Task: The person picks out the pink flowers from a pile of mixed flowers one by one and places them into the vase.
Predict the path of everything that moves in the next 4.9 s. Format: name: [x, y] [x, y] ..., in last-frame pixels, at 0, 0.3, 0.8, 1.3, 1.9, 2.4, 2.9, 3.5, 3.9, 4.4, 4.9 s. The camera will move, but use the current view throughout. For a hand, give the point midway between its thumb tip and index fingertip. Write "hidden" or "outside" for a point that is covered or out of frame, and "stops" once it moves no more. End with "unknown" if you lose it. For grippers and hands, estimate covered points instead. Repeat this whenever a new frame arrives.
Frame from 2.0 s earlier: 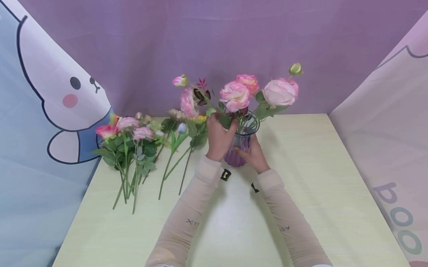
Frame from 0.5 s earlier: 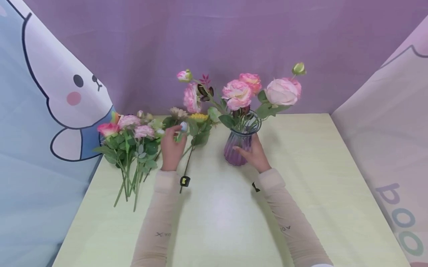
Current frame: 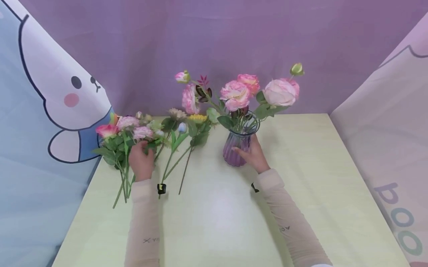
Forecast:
pale pink peony stem with two blooms and a bud: [138, 139] [138, 139] [138, 139] [138, 139] [140, 146] [140, 143] [143, 132] [154, 124] [165, 110] [187, 87] [198, 70]
left hand: [147, 144] [134, 153] [133, 165] [136, 172] [140, 175] [145, 170] [155, 159] [172, 153] [182, 146] [202, 129] [217, 108]

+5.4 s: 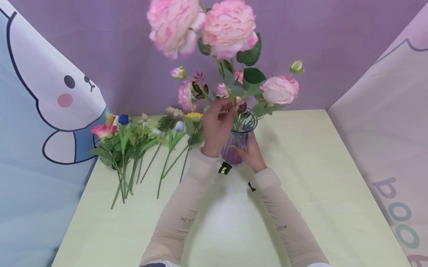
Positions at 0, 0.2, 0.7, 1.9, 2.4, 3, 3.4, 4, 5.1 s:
pale pink peony stem with two blooms and a bud: [226, 65] [235, 68] [236, 78] [240, 84] [243, 85] [235, 88] [230, 92] [229, 99] [232, 100]
left hand: [234, 104] [238, 106] [238, 114] [238, 117] [240, 115] [236, 109] [232, 113] [230, 122] [215, 121]

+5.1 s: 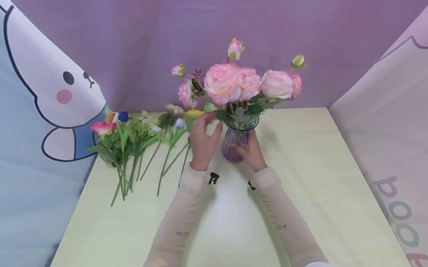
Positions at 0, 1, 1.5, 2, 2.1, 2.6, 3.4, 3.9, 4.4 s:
deep pink rose stem: [112, 147] [112, 147] [112, 147] [112, 147] [112, 147] [111, 146] [107, 143] [110, 122] [128, 109]
left hand: [216, 118] [164, 133] [137, 143] [117, 150] [114, 153] [110, 161] [110, 161] [116, 142] [138, 133]

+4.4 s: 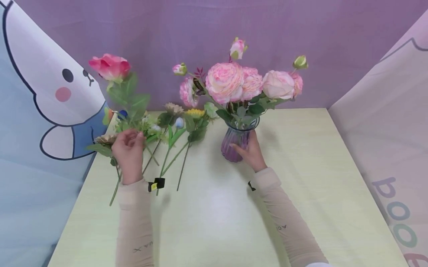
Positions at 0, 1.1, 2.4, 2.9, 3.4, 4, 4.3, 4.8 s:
deep pink rose stem: [128, 108] [193, 86] [254, 91] [255, 94] [254, 106] [246, 101] [247, 108] [245, 122]
left hand: [138, 132] [202, 126] [237, 111] [237, 116] [238, 113] [235, 112] [235, 118] [236, 124]

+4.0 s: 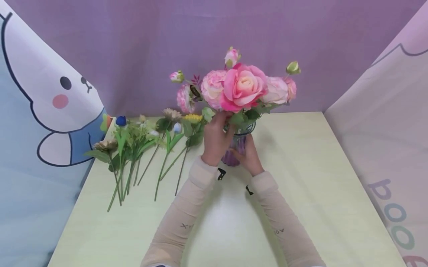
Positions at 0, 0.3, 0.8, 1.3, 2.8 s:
deep pink rose stem: [241, 106] [242, 113] [241, 126] [251, 131] [246, 122]
left hand: [232, 117] [232, 122] [233, 128] [238, 127] [236, 129]

